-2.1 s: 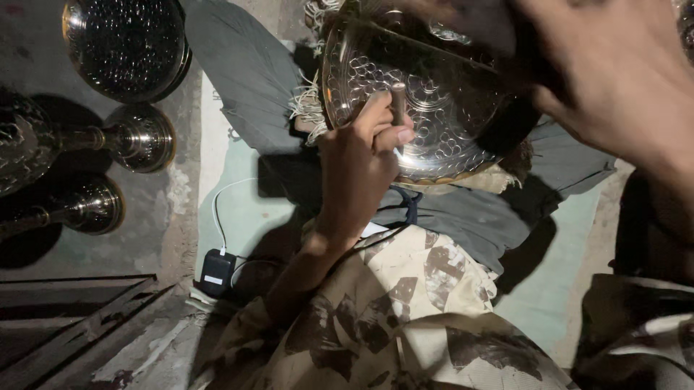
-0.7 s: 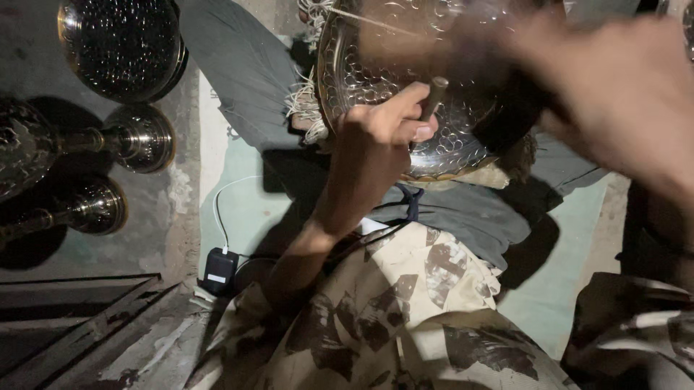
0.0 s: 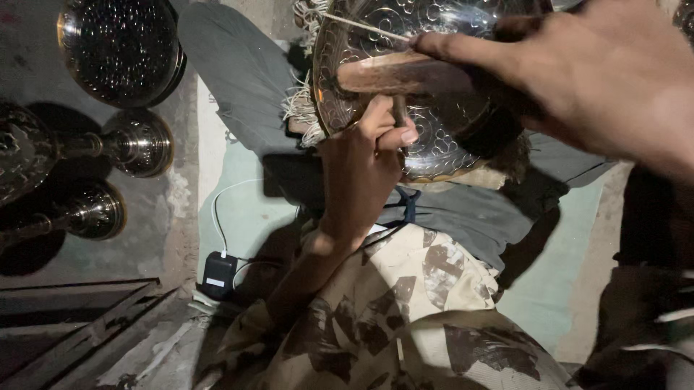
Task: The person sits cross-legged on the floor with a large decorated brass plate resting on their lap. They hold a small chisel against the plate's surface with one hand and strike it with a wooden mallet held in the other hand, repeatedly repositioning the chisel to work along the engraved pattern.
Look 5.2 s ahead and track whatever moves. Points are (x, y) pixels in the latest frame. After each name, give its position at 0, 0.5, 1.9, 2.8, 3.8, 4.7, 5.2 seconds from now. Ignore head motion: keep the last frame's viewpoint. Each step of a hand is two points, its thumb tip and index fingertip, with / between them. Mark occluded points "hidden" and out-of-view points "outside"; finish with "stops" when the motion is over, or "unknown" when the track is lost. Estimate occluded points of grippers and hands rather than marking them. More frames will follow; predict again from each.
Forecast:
small metal chisel: (400, 112) (389, 112) (420, 104) (396, 117) (417, 113) (484, 148) (442, 105)
flat wooden mallet: (428, 78) (426, 44) (474, 57) (420, 43) (448, 78) (546, 151) (616, 137)
left hand: (405, 122)/(401, 122) (410, 124)/(394, 128) (423, 121)/(420, 113) (419, 124)/(403, 128) (421, 126)/(419, 121) (468, 164)/(489, 134) (450, 129)/(456, 110)
right hand: (556, 68)/(470, 39) (518, 89)/(447, 1) (538, 124)/(496, 33) (507, 95)/(428, 3) (543, 78)/(471, 39) (539, 192)/(580, 127) (555, 176)/(617, 144)

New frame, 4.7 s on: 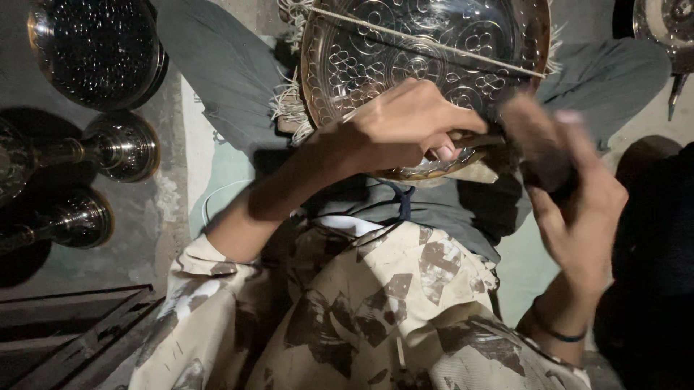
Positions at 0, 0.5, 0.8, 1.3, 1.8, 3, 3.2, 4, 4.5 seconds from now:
small metal chisel: (477, 141) (435, 99) (412, 100) (409, 99) (449, 95) (484, 166) (491, 160) (487, 164) (478, 147)
flat wooden mallet: (539, 143) (608, 126) (618, 75) (598, 19) (532, 30) (540, 190) (567, 180) (623, 183) (605, 171)
left hand: (461, 158)/(482, 127) (443, 124)/(449, 104) (429, 119)/(420, 98) (423, 114)/(416, 106) (438, 107)/(447, 91) (469, 164)/(501, 174) (466, 158)/(506, 155) (466, 153)/(510, 152) (462, 146)/(500, 127)
right hand: (533, 184)/(573, 118) (548, 167)/(609, 133) (556, 127)/(626, 66) (563, 46)/(580, 16) (565, 95)/(527, 14) (525, 198)/(590, 168) (516, 196)/(580, 166) (539, 177)/(582, 163) (541, 183)/(586, 138)

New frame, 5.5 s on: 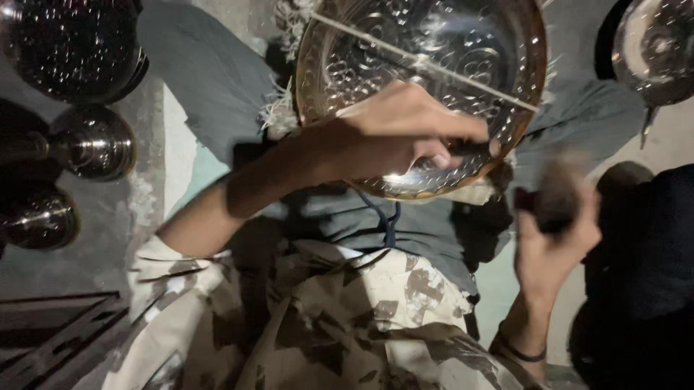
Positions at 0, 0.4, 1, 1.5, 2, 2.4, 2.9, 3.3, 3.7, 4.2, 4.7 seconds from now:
small metal chisel: (468, 147) (435, 112) (425, 121) (452, 127) (471, 140) (480, 163) (483, 172) (484, 180) (482, 148) (431, 102) (431, 107)
flat wooden mallet: (558, 193) (605, 152) (458, 85) (536, 86) (632, 153) (609, 187) (570, 191) (602, 218) (611, 187) (641, 120) (509, 59)
left hand: (444, 129)/(485, 137) (430, 120)/(440, 99) (424, 126)/(431, 128) (443, 145)/(455, 121) (446, 150)/(470, 132) (458, 164)/(494, 145) (460, 176)/(495, 173) (451, 155)/(509, 163) (439, 142)/(481, 128) (440, 116)/(438, 94) (427, 119)/(430, 100)
right hand: (524, 199)/(569, 173) (551, 161)/(595, 150) (548, 125)/(519, 45) (554, 156)/(576, 80) (549, 182)/(675, 165) (530, 202)/(621, 168) (518, 214)/(575, 206) (514, 213)/(602, 205) (529, 204)/(630, 177) (558, 180)/(665, 142) (561, 102)/(571, 1)

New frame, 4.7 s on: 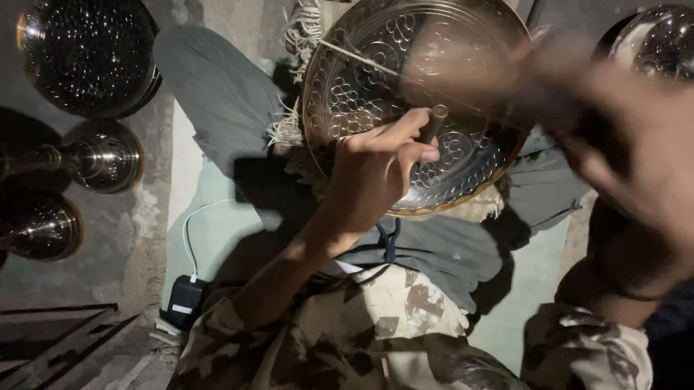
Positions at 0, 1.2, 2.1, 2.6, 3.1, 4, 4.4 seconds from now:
small metal chisel: (430, 128) (483, 166) (476, 150) (471, 145) (417, 109) (413, 117) (437, 120)
flat wooden mallet: (504, 85) (559, 170) (577, 159) (602, 150) (580, 184) (443, 64) (460, 76)
left hand: (426, 139)/(430, 121) (462, 166)/(499, 144) (459, 161)/(486, 132) (448, 149)/(475, 129) (428, 136)/(427, 124) (422, 133)/(417, 120) (428, 137)/(434, 126)
right hand: (555, 125)/(560, 34) (526, 205)/(586, 165) (543, 203)/(593, 156) (545, 172)/(637, 100) (523, 180)/(566, 171) (540, 121)/(500, 30) (540, 131)/(497, 36)

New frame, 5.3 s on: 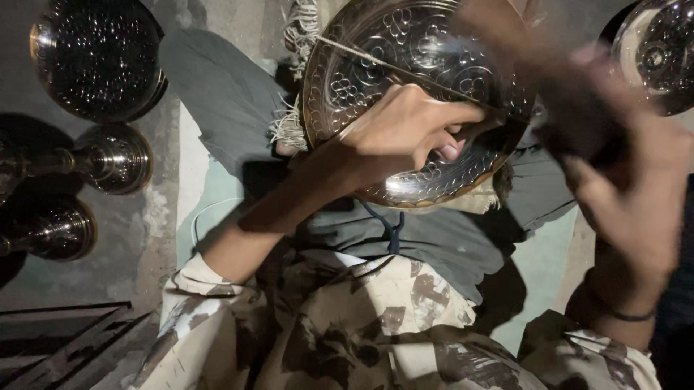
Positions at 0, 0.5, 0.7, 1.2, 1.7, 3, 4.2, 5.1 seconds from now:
small metal chisel: (475, 127) (483, 138) (490, 149) (482, 162) (473, 118) (417, 97) (482, 137) (460, 107)
flat wooden mallet: (548, 81) (551, 120) (617, 136) (542, 176) (636, 96) (589, 35) (570, 122) (573, 91)
left hand: (442, 137)/(476, 112) (460, 140)/(492, 116) (475, 139)/(494, 126) (479, 156)/(493, 144) (439, 123)/(474, 102) (421, 112)/(419, 103) (428, 134)/(488, 114) (434, 119)/(453, 94)
right hand: (549, 169)/(546, 79) (536, 183)/(582, 122) (534, 193)/(601, 165) (529, 211)/(596, 179) (559, 161)/(608, 87) (543, 81)/outside (530, 182)/(601, 135) (542, 152)/(552, 67)

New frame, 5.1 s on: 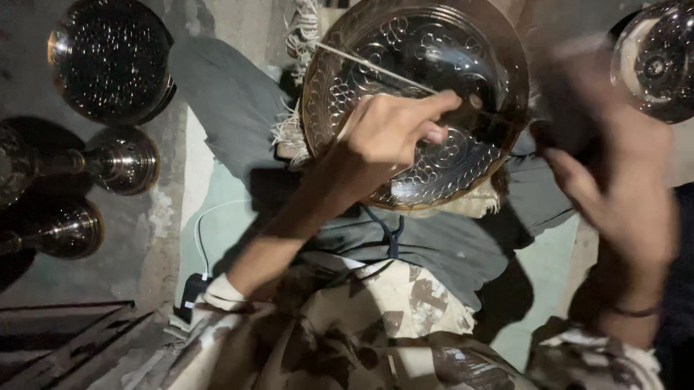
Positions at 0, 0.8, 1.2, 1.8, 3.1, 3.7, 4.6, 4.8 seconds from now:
small metal chisel: (458, 113) (387, 103) (384, 104) (398, 109) (475, 142) (447, 136) (412, 103) (402, 102)
flat wooden mallet: (569, 97) (542, 38) (458, 37) (416, 69) (608, 159) (496, 135) (458, 78) (443, 74)
left hand: (432, 124)/(450, 100) (401, 115)/(401, 102) (398, 118)/(395, 116) (400, 116)/(405, 118) (459, 127)/(508, 113) (426, 131)/(461, 121) (396, 114)/(409, 87) (396, 113)/(401, 86)
right hand: (540, 158)/(547, 74) (521, 100)/outside (498, 104)/(490, 9) (506, 85)/(436, 18) (526, 204)/(617, 191) (505, 195)/(554, 130) (528, 126)/(503, 33) (536, 106)/(481, 27)

